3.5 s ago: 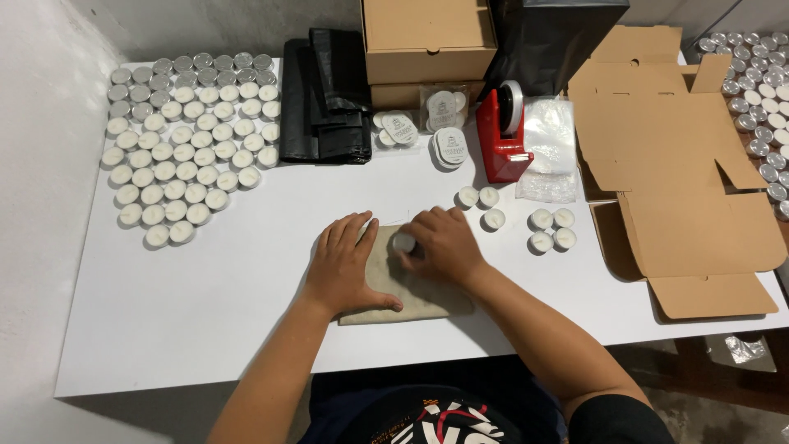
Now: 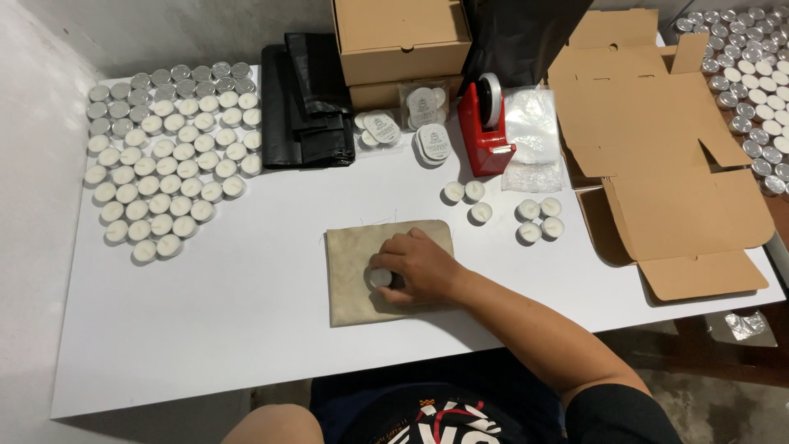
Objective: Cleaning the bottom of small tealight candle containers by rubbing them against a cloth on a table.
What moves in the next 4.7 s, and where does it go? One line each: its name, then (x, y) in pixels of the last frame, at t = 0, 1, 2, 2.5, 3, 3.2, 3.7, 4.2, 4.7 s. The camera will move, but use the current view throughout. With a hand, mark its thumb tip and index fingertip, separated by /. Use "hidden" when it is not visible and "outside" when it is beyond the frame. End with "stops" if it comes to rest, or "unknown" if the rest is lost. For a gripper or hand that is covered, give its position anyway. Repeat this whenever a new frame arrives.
white tealight candle in metal cup: (381, 277) (400, 234) (390, 258) (398, 237) (382, 276) (397, 235) (393, 245) (382, 278) (394, 243)
right hand: (378, 286)/(375, 262) (393, 254)/(393, 229) (386, 273)/(384, 250) (393, 253)/(391, 229) (379, 281)/(379, 256) (391, 253)/(391, 229) (391, 260)/(387, 235) (381, 285)/(379, 261) (388, 260)/(389, 236)

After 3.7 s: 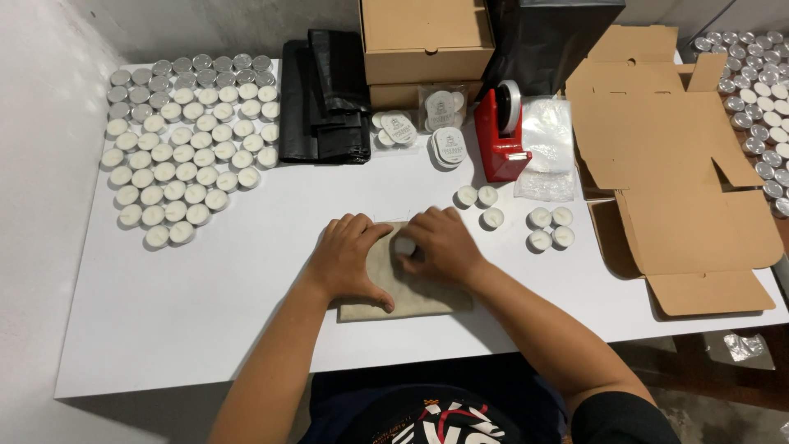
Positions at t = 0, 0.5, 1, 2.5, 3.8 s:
white tealight candle in metal cup: (404, 245) (392, 278) (406, 244) (410, 239) (396, 268)
right hand: (401, 261)/(399, 236) (391, 285)/(390, 261) (399, 260)/(401, 237) (404, 258)/(403, 233) (397, 275)/(395, 250)

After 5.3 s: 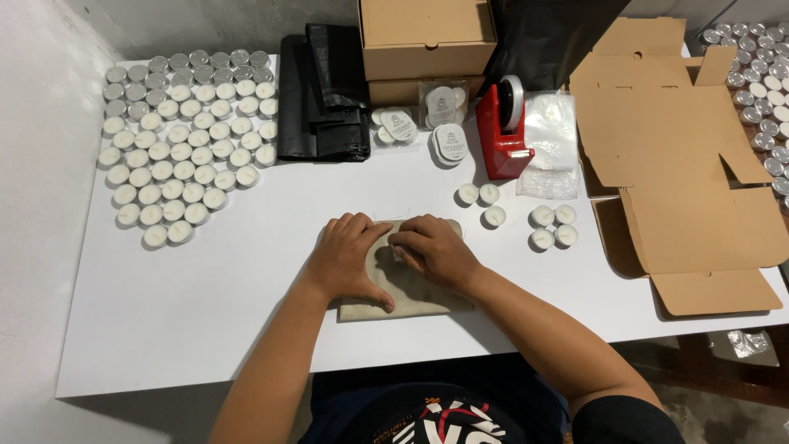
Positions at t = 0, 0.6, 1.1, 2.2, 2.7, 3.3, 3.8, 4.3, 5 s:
white tealight candle in metal cup: (398, 252) (395, 253) (394, 252) (396, 251) (395, 250) (402, 240) (396, 259) (390, 277) (397, 252)
right hand: (396, 252)/(393, 238) (394, 259)/(395, 244) (394, 257)/(392, 242) (390, 265)/(386, 243) (392, 261)/(393, 241) (400, 256)/(404, 233) (391, 273)/(396, 249) (386, 291)/(391, 265) (394, 248)/(394, 240)

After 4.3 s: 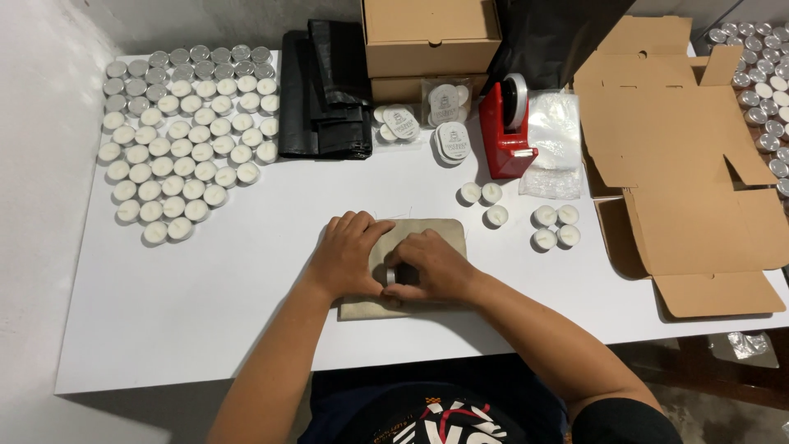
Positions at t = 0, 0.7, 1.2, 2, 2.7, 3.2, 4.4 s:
white tealight candle in metal cup: (391, 276) (398, 251) (396, 256) (394, 249) (391, 271) stops
left hand: (399, 299)/(390, 227) (399, 301)/(391, 226) (397, 299)/(391, 226) (398, 300)/(391, 227) (383, 295)/(392, 228) stops
right hand: (387, 290)/(392, 264) (395, 247)/(395, 239) (393, 257)/(390, 245) (389, 268)/(389, 243) (388, 279)/(388, 261) (385, 282)/(386, 259) (387, 286)/(383, 266)

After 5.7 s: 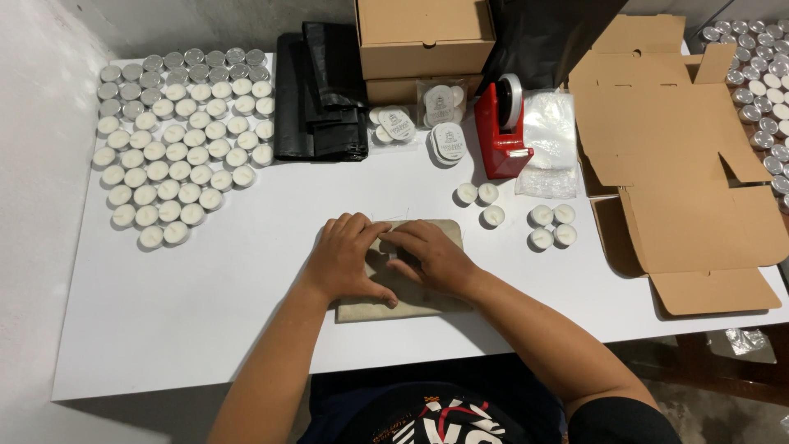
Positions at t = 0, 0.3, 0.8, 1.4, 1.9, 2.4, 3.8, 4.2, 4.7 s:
white tealight candle in metal cup: (392, 258) (390, 259) (391, 251) (392, 254) (395, 251) (395, 252) (456, 219) (474, 216) (470, 214)
right hand: (388, 264)/(385, 247) (387, 272)/(388, 248) (386, 267)/(385, 240) (387, 269)/(386, 246) (390, 262)/(387, 238) (390, 263)/(397, 241) (455, 233)/(454, 209) (471, 227)/(475, 210) (495, 232)/(495, 191)

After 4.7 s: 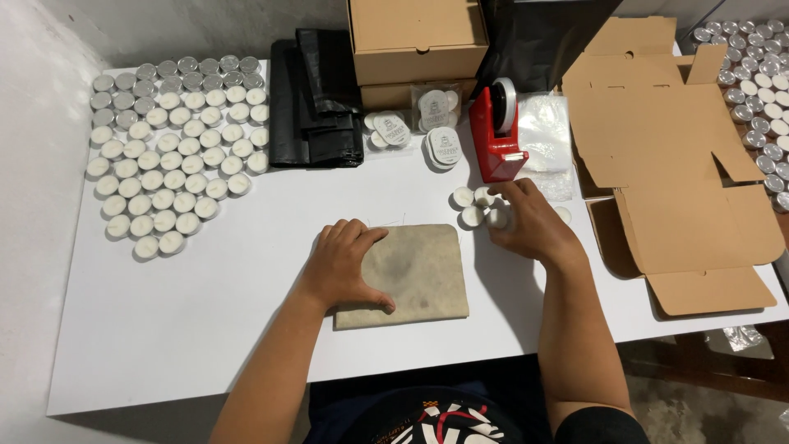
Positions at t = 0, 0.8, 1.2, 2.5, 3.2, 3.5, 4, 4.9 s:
white tealight candle in metal cup: (206, 207) (206, 207) (206, 207) (229, 233) (387, 262) (387, 263) (386, 283) (399, 239)
left hand: (397, 308)/(383, 234) (398, 297)/(383, 235) (267, 212)/(258, 194) (240, 229)/(240, 210) (400, 292)/(388, 231) (399, 298)/(379, 229) (401, 321)/(380, 230) (401, 320)/(380, 229)
right hand: (492, 236)/(492, 194) (415, 262)/(412, 243) (398, 268)/(403, 249) (397, 265)/(402, 248) (402, 266)/(397, 240) (390, 278)/(387, 253) (386, 291)/(382, 267) (398, 257)/(397, 234)

